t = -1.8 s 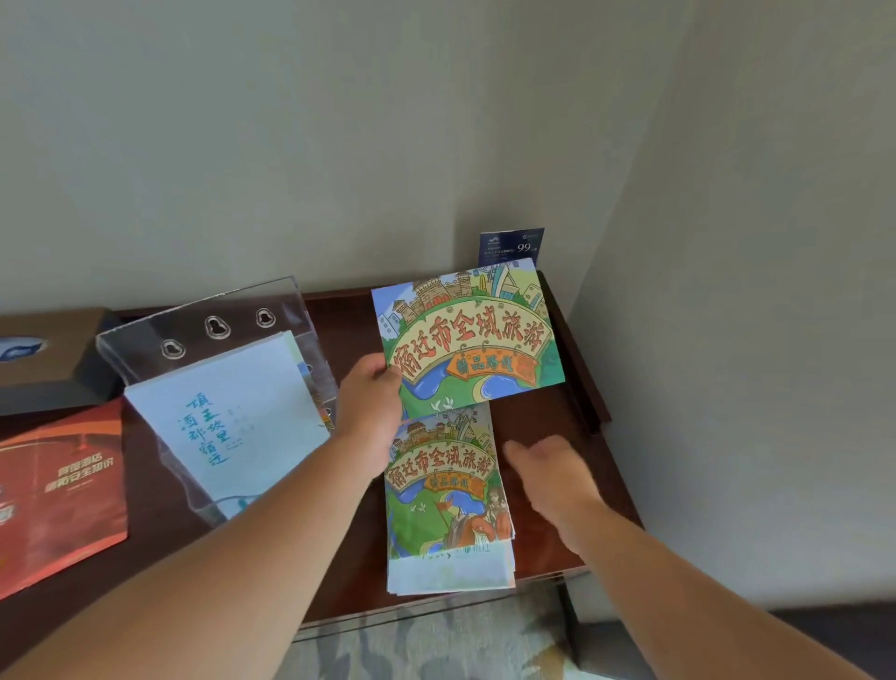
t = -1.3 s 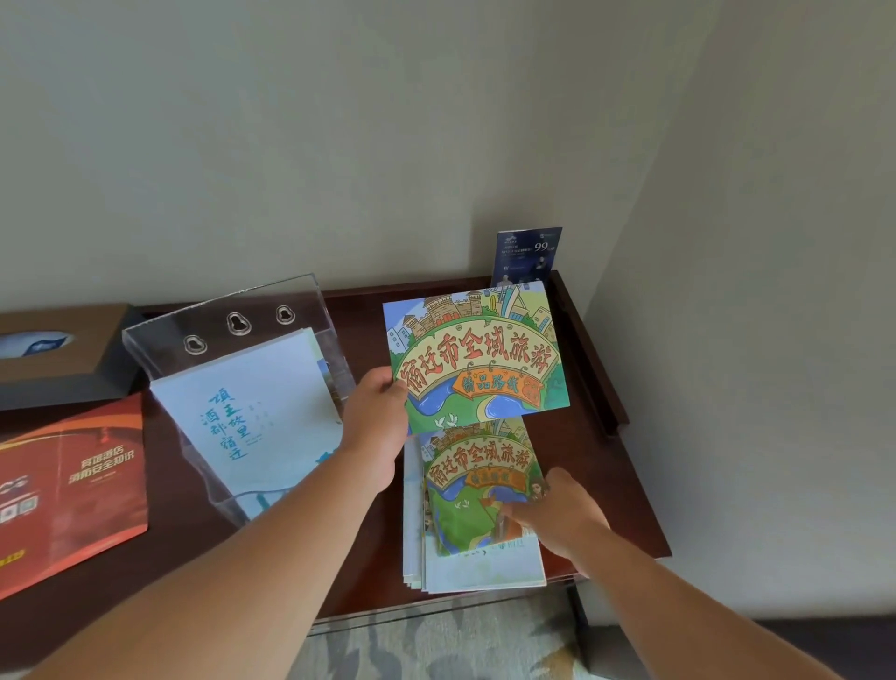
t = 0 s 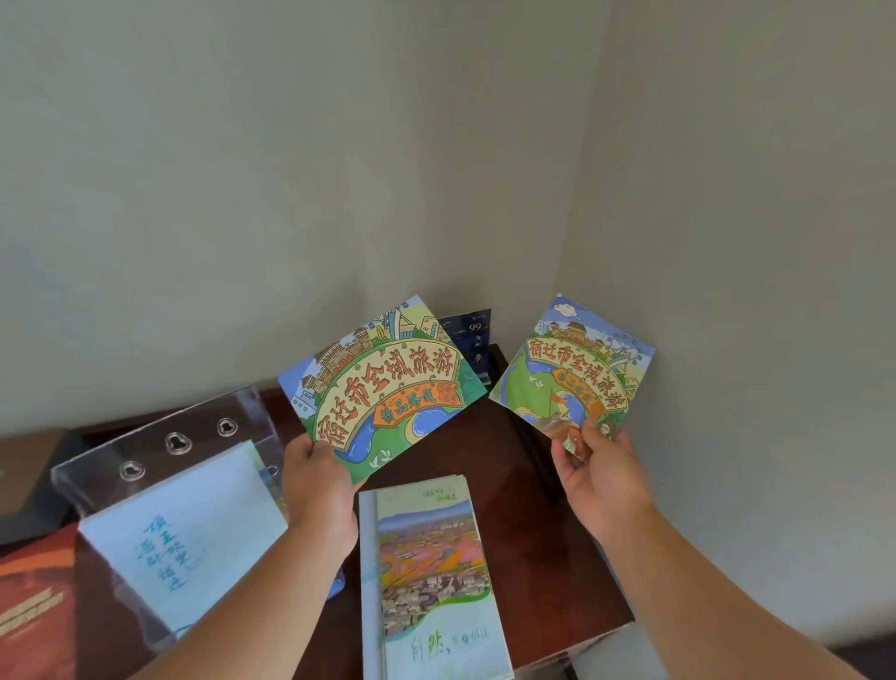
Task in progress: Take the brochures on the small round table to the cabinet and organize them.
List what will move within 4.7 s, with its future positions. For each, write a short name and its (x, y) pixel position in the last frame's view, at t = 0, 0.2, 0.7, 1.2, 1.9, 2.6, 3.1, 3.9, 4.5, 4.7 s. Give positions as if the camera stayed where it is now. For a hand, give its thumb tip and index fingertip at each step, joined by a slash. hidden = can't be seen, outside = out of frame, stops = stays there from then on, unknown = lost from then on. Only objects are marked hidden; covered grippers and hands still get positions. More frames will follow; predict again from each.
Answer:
wide green cartoon map brochure: (384, 388) (384, 389) (391, 389) (391, 393) (403, 395) (405, 392) (450, 392) (444, 361) (459, 341) (457, 344)
tall green cartoon map brochure: (574, 377) (567, 376) (557, 373) (554, 372) (554, 373) (559, 372) (546, 360) (526, 370) hidden hidden
left hand: (323, 446)/(338, 433) (322, 445)/(338, 432) (341, 448)/(351, 429) (349, 453)/(352, 436) (357, 452)/(366, 430) (345, 449)/(358, 434) (381, 442)/(395, 426) (403, 429)/(418, 410) (394, 374)/(415, 370) (393, 380)/(413, 375)
right hand: (579, 419)/(583, 407) (574, 417)/(577, 406) (566, 416)/(566, 406) (563, 415)/(564, 405) (563, 415)/(563, 405) (546, 410)/(546, 390) (537, 396)/(505, 386) (477, 424)/(467, 404) (471, 411)/(464, 386) (469, 413)/(462, 393)

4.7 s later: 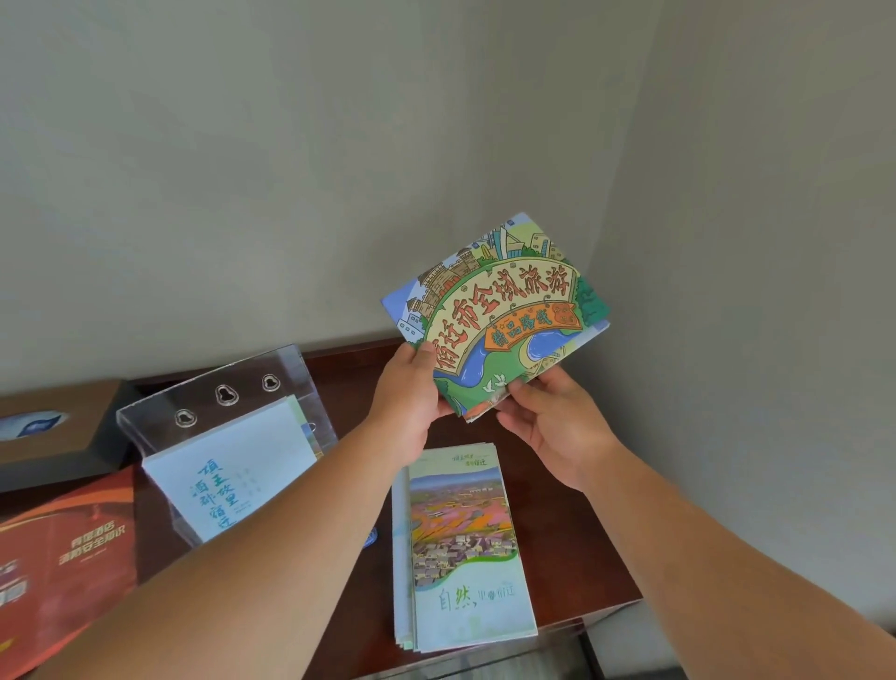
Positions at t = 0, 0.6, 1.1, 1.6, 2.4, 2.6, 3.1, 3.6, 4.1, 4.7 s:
wide green cartoon map brochure: (496, 311) (487, 309) (489, 434) (482, 446) (483, 449) (482, 453) (481, 458) (472, 456) (479, 473) (478, 459)
left hand: (430, 345)/(450, 341) (422, 346)/(443, 338) (413, 436)/(429, 432) (422, 394)/(430, 426) (425, 409)/(437, 438) (420, 407)/(431, 440) (429, 412)/(437, 434) (426, 419)/(415, 428) (417, 424)/(417, 462) (434, 443)/(425, 436)
right hand: (505, 381)/(499, 360) (513, 371)/(511, 353) (533, 391)/(527, 395) (540, 385)/(518, 410) (529, 401)/(549, 418) (537, 396)/(540, 427) (539, 400)/(530, 423) (521, 409)/(528, 400) (534, 415)/(531, 450) (523, 415)/(534, 404)

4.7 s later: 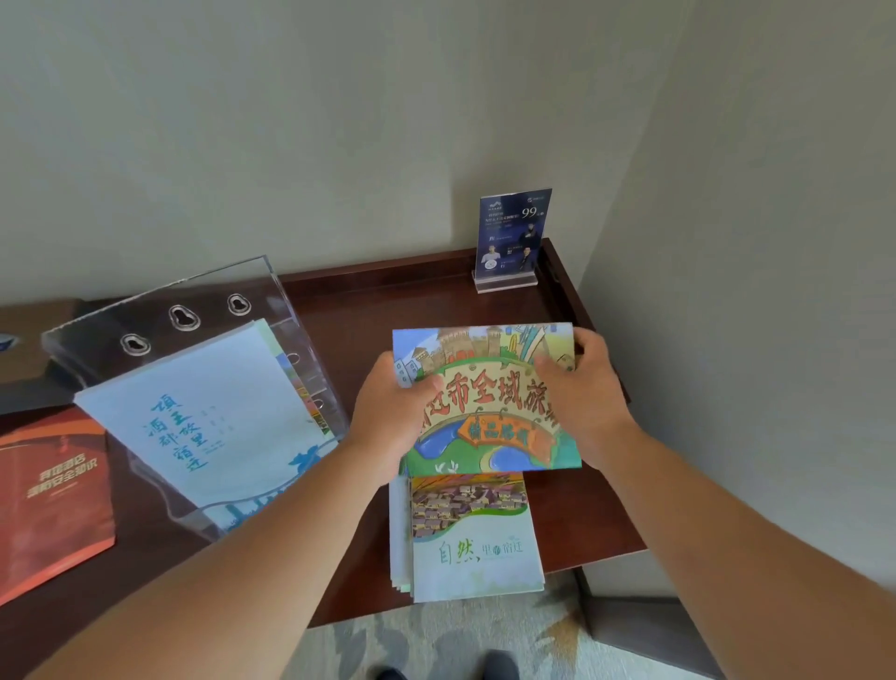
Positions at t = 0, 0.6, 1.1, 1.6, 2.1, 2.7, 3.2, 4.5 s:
wide green cartoon map brochure: (486, 397) (484, 460) (483, 458) (490, 459) (489, 460) (468, 396) (228, 389) (259, 458)
left hand: (436, 378)/(426, 370) (488, 453)/(478, 403) (492, 453)/(458, 398) (501, 458)/(473, 400) (501, 480)/(497, 425) (451, 358)/(438, 276) (131, 353)/(142, 332) (158, 458)/(140, 476)
right hand: (540, 348)/(553, 337) (503, 431)/(507, 389) (521, 422)/(542, 384) (537, 416)/(548, 438) (541, 415)/(545, 437) (517, 315)/(500, 332) (296, 300)/(303, 299) (312, 378)/(317, 375)

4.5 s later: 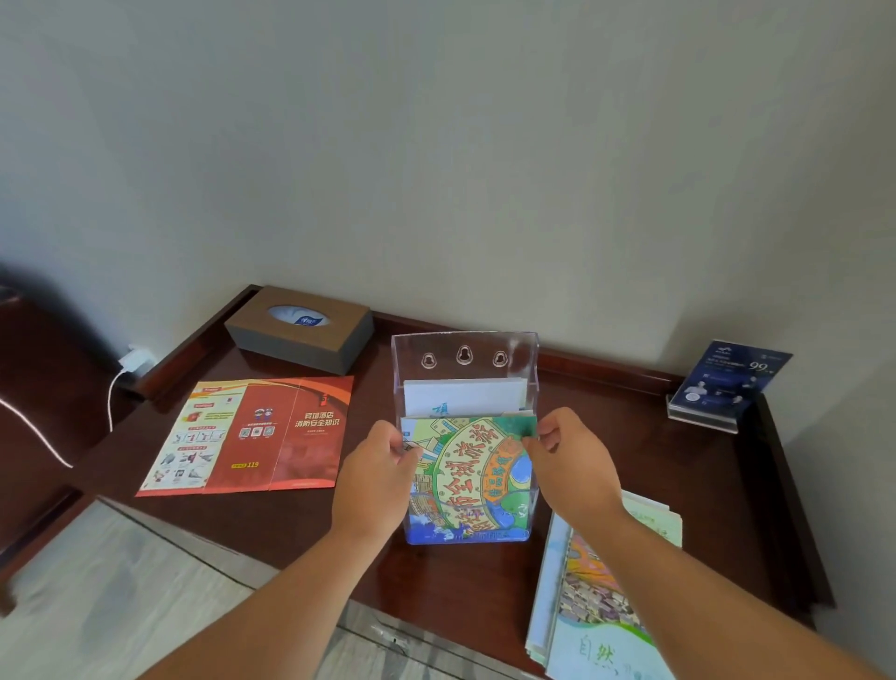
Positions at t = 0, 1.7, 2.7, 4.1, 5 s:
pale green brochure with landscape photo: (602, 594) (639, 567) (663, 517) (470, 301) (470, 357)
left hand: (412, 444)/(399, 451) (583, 540)/(596, 542) (611, 489)/(621, 479) (426, 300)/(439, 275) (415, 357)/(427, 343)
right hand: (531, 435)/(537, 434) (682, 572)/(687, 574) (706, 529)/(700, 526) (515, 307)/(516, 311) (516, 360)/(515, 363)

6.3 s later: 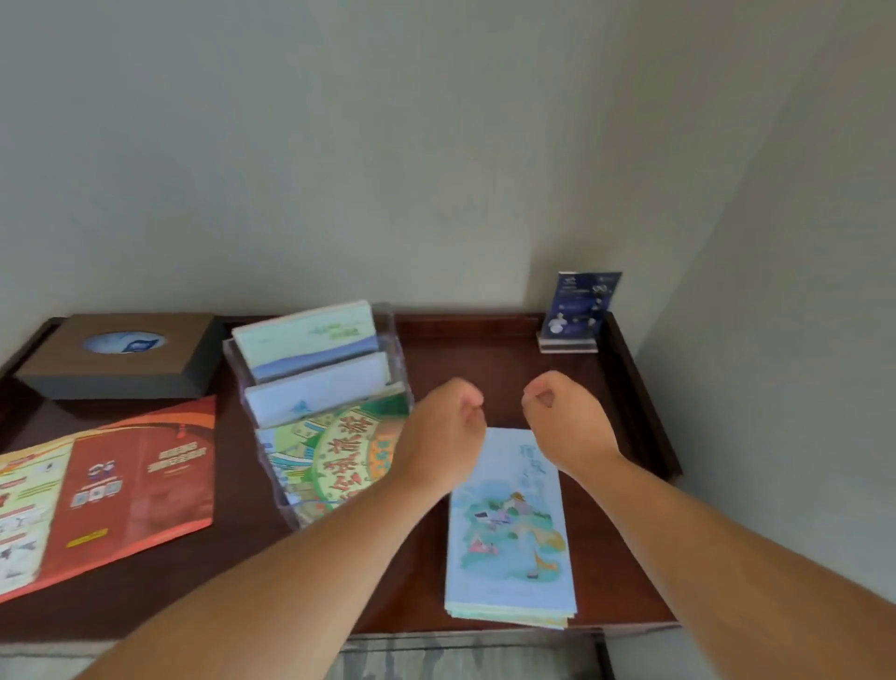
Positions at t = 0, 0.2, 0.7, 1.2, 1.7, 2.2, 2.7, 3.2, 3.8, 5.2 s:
pale blue illustrated booklet: (508, 522) (508, 522) (521, 514) (533, 446) (514, 366) (363, 220) (241, 160) (281, 235) (298, 280) (293, 286)
left hand: (471, 407)/(480, 397) (485, 499)/(471, 477) (493, 502)/(467, 481) (488, 428)/(495, 421) (463, 347)/(467, 338) (306, 216)/(302, 196) (186, 172)/(180, 148) (231, 244)/(227, 217) (241, 301)/(253, 302) (501, 499)/(481, 474)
right hand: (531, 397)/(525, 394) (549, 470)/(562, 463) (549, 506)/(564, 500) (567, 433)/(571, 447) (562, 345)/(556, 351) (428, 197)/(429, 212) (314, 142)/(316, 152) (343, 214)/(342, 220) (360, 279)/(359, 276) (541, 475)/(560, 468)

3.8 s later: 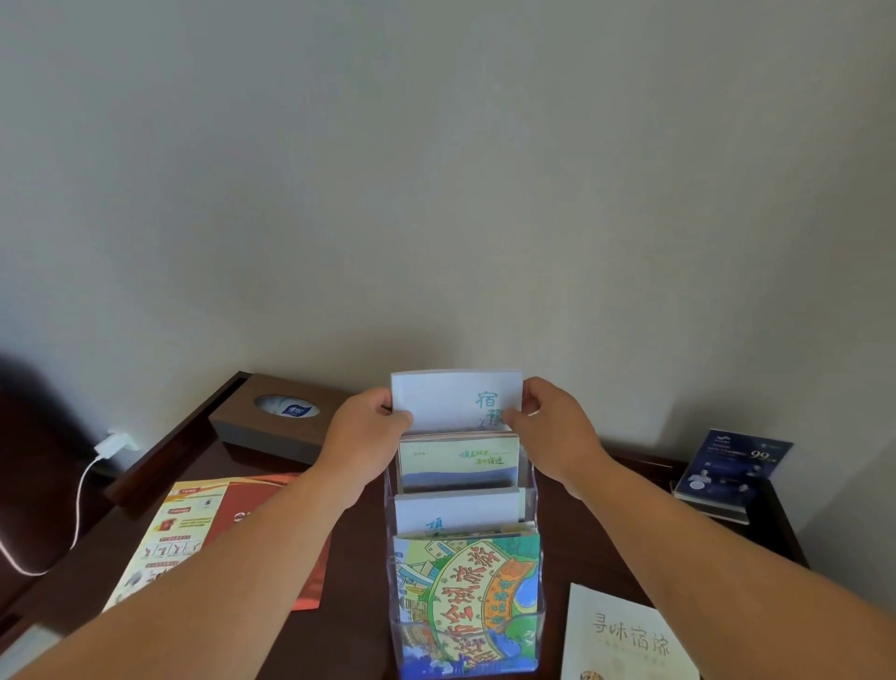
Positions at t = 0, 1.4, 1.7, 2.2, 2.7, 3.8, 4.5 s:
cream booklet with food illustration: (623, 645) (623, 645) outside outside (661, 472) (464, 388) (457, 420)
left hand: (405, 412)/(415, 414) outside/(597, 649) outside/(585, 644) (614, 658)/(627, 643) (566, 424)/(575, 408) (408, 382)/(412, 368) (395, 411)/(405, 418)
right hand: (508, 407)/(508, 406) (674, 678)/(697, 674) outside outside (673, 443)/(668, 444) (517, 370)/(518, 360) (513, 409)/(515, 392)

